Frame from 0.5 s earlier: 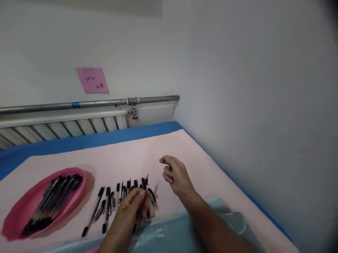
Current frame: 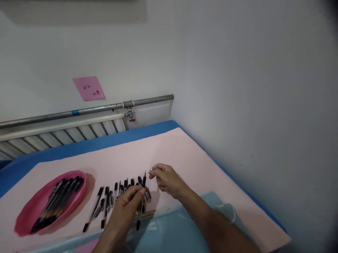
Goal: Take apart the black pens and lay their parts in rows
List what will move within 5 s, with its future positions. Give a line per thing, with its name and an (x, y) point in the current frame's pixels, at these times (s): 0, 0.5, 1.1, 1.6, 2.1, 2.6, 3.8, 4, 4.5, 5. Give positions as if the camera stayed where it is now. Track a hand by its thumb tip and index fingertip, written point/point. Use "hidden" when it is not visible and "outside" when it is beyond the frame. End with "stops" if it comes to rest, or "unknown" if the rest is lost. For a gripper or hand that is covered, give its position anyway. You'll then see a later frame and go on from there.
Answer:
clear pen barrel with black grip: (141, 204) (144, 207) (144, 202) (150, 192) stops
thin black ink refill: (145, 175) (147, 179) (165, 159) (160, 165) (159, 175) (153, 186) (151, 188) stops
pen cap with black clip: hidden (159, 171) (168, 159) (174, 152) (170, 156) (157, 166) (155, 179) (159, 178) (155, 183) (155, 192)
left hand: (147, 188)/(148, 196) (151, 191)/(150, 201) (150, 184)/(147, 195) (153, 179)/(150, 181) (141, 191)/(141, 192) (146, 195)/(147, 193) (128, 201)/(132, 198) (130, 210)/(134, 205) (134, 222)/(141, 213) (133, 225)/(141, 216)
right hand: (151, 171)/(153, 173) (150, 174)/(153, 172) (172, 151)/(175, 151) (168, 153)/(171, 153) (163, 161)/(165, 160) (154, 170)/(153, 169) (153, 183)/(154, 183) (154, 180)/(155, 178) (155, 186)/(152, 183) (155, 185)/(151, 188)

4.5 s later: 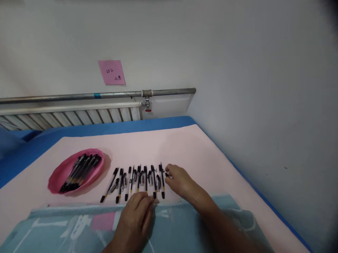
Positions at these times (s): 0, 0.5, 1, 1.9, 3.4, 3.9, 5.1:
pen cap with black clip: (167, 174) (167, 182) stops
left hand: (149, 205)/(155, 199) (147, 207)/(155, 201) (148, 208)/(154, 204) (148, 207)/(154, 206) stops
right hand: (168, 177)/(165, 174) (169, 176)/(165, 178) (168, 175)/(161, 176) (175, 177)/(174, 179) stops

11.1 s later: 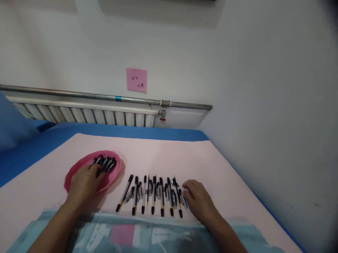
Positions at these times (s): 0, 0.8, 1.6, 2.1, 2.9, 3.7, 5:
clear pen barrel with black grip: hidden (99, 166) (116, 172) (93, 177) (160, 169) (171, 179) (162, 175)
pen cap with black clip: hidden (104, 158) (122, 161) (100, 162) (164, 159) (174, 166) (179, 165)
left hand: (103, 170)/(100, 168) (102, 167)/(97, 175) (115, 173)/(115, 176) (97, 176)/(95, 182) (163, 166)/(163, 168) unknown
right hand: (188, 190)/(182, 189) (187, 188)/(184, 192) (186, 189)/(183, 193) (187, 189)/(184, 193) (176, 158)/(169, 159) (174, 162)/(170, 167) (172, 164)/(171, 163)

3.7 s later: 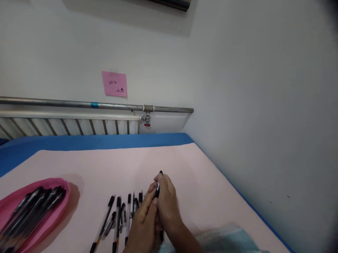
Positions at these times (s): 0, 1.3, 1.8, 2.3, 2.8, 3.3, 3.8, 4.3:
clear pen barrel with black grip: (156, 197) (145, 195) (147, 198) stops
pen cap with black clip: (160, 181) (164, 179) (167, 186) (167, 183) (167, 183) (168, 182) (171, 178) (168, 182)
right hand: (159, 175)/(155, 182) (156, 180)/(156, 178) (150, 182)/(154, 185) (152, 179)/(156, 182) (152, 180)/(156, 183) (152, 180)/(155, 183) (156, 174)/(157, 177) (155, 177)/(155, 179)

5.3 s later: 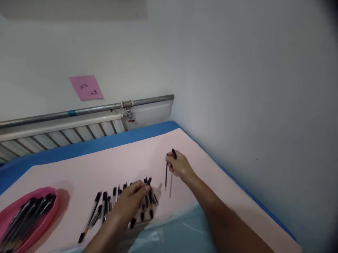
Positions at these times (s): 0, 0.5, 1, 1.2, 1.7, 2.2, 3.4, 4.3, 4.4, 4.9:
clear pen barrel with black grip: (141, 203) (160, 193) (160, 195) (160, 196) (162, 195) (164, 194) (159, 195) stops
thin black ink refill: (166, 176) (164, 183) (161, 190) (163, 193) (164, 192) (165, 191) (160, 191) stops
pen cap with black clip: (174, 154) (164, 161) (161, 164) (158, 167) (166, 169) (167, 176) (168, 184) (162, 186) stops
left hand: (151, 184)/(147, 194) (163, 182)/(163, 181) (160, 188)/(163, 190) (160, 188)/(162, 190) (167, 191)/(166, 195) (169, 189)/(168, 198) (159, 195)/(160, 190) (147, 191)/(150, 190) (134, 189)/(136, 189) (107, 205)/(110, 205)
right hand: (168, 158)/(169, 156) (164, 164)/(165, 165) (164, 169)/(161, 167) (163, 171)/(159, 168) (169, 178)/(167, 178) (172, 186)/(171, 189) (171, 180)/(170, 184) (168, 181)/(165, 184) stops

